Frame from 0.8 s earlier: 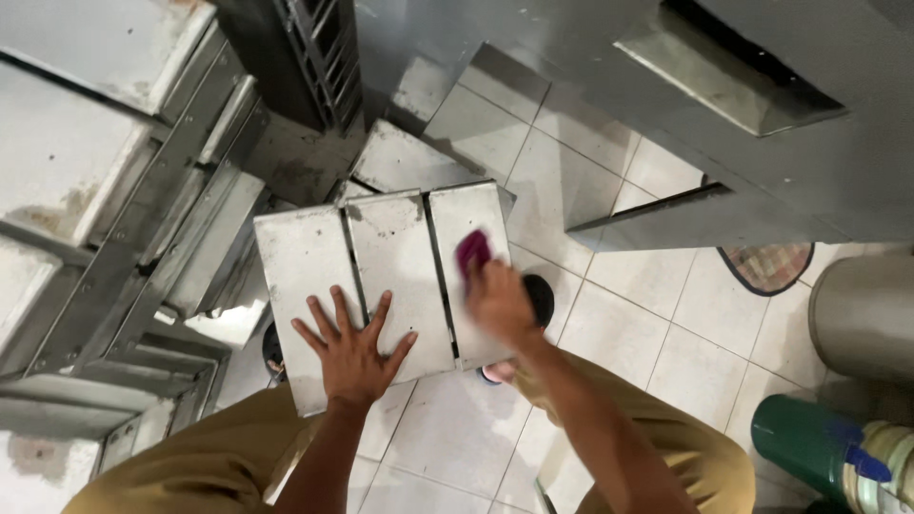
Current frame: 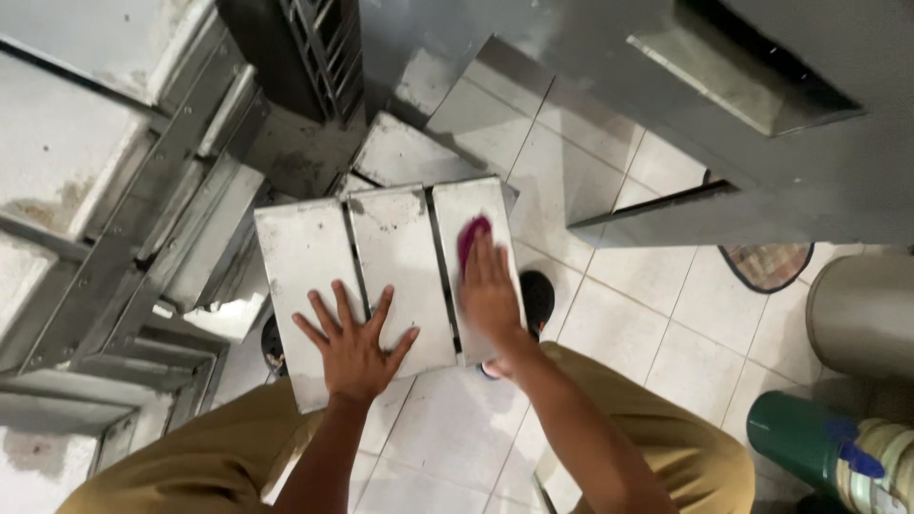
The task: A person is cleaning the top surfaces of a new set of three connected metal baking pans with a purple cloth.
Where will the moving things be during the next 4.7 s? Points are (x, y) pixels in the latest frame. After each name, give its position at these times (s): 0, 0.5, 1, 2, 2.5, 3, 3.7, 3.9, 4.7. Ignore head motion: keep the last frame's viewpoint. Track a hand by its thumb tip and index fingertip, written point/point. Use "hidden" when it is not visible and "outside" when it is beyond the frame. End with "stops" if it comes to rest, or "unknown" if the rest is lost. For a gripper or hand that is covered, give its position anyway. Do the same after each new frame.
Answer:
purple cloth: (474, 238) (444, 217) (490, 196) (479, 265) (459, 203) (488, 191) (494, 192) (453, 216) (453, 201)
right hand: (461, 283)/(468, 249) (449, 258)/(445, 225) (471, 236)/(481, 202) (478, 297)/(479, 270) (449, 245)/(449, 208) (472, 231)/(480, 195) (479, 232)/(489, 196) (452, 267)/(453, 227) (453, 244)/(448, 207)

